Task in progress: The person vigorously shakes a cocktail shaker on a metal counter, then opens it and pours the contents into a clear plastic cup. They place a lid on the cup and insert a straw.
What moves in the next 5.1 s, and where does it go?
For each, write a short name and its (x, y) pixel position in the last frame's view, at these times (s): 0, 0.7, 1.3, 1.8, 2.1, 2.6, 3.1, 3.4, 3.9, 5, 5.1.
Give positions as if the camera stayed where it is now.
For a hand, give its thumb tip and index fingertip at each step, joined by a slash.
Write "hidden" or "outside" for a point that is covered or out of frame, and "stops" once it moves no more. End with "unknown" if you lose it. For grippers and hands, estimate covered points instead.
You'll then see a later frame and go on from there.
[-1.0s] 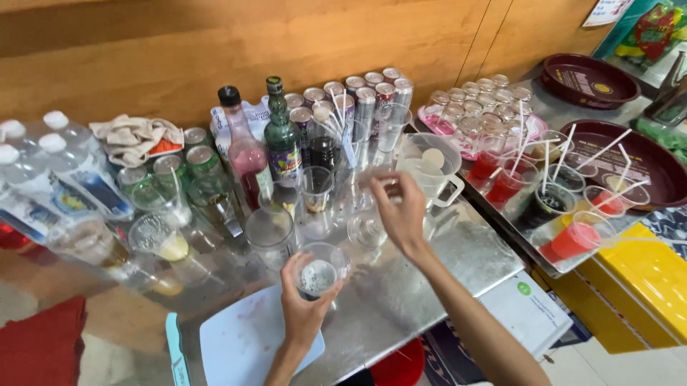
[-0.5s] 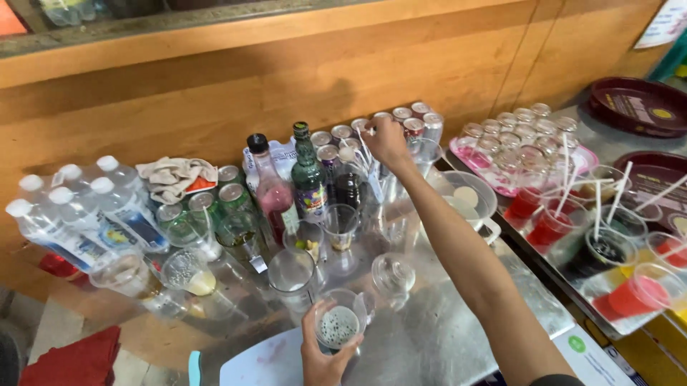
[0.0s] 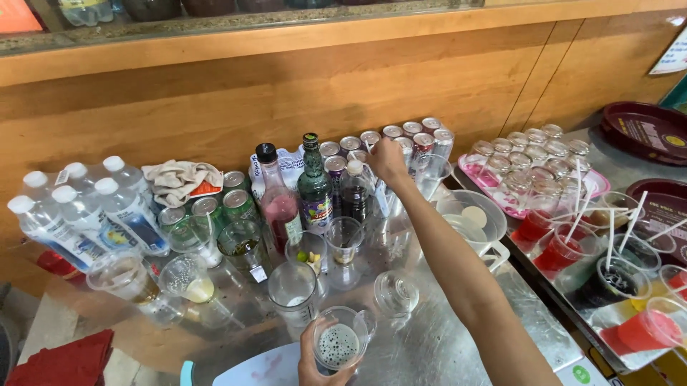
white bendy straw: (368, 172) (389, 136) (288, 304) (267, 359) (269, 381) (282, 361) (298, 350) (309, 351) (260, 380) (337, 372) (335, 371)
left hand: (362, 355)/(324, 317) (359, 369)/(309, 327) (288, 351)/(286, 317) (281, 346)/(299, 336) (285, 354)/(306, 337) (298, 340)/(304, 338) (301, 338)/(307, 332) (315, 341)/(319, 335) (315, 348)/(320, 341) (343, 352)/(347, 348) (342, 347)/(347, 343)
right hand: (374, 158)/(381, 161) (396, 107)/(396, 109) (364, 267)/(358, 268) (319, 329)/(322, 305) (301, 340)/(294, 326) (302, 345)/(300, 337) (311, 340)/(312, 336) (330, 338)/(331, 332) (323, 350)/(316, 343) (356, 323)/(350, 317) (348, 326)/(343, 319)

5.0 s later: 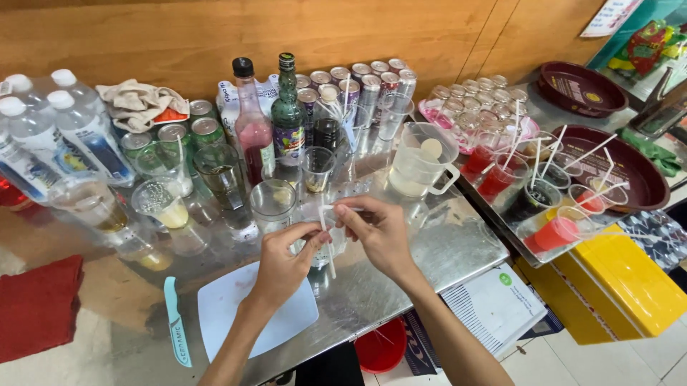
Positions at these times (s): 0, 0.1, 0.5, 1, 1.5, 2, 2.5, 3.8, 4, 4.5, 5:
white bendy straw: (326, 238) (325, 236) (306, 219) (344, 185) (324, 230) (333, 228) stops
left hand: (327, 233)/(330, 231) (327, 228)/(331, 225) (310, 226)/(312, 216) (269, 234)/(259, 215) (316, 259)/(280, 224) (327, 267)/(289, 225) (333, 270)/(294, 225) (329, 273)/(305, 234) stops
right hand: (338, 209)/(333, 205) (332, 211)/(326, 207) (352, 196)/(347, 192) (393, 168)/(392, 165) (338, 214)/(340, 214) (350, 209)/(352, 191) (379, 225)/(377, 221) (297, 267)/(326, 215) (298, 266)/(325, 219) (300, 269)/(327, 221) (293, 269)/(326, 217)

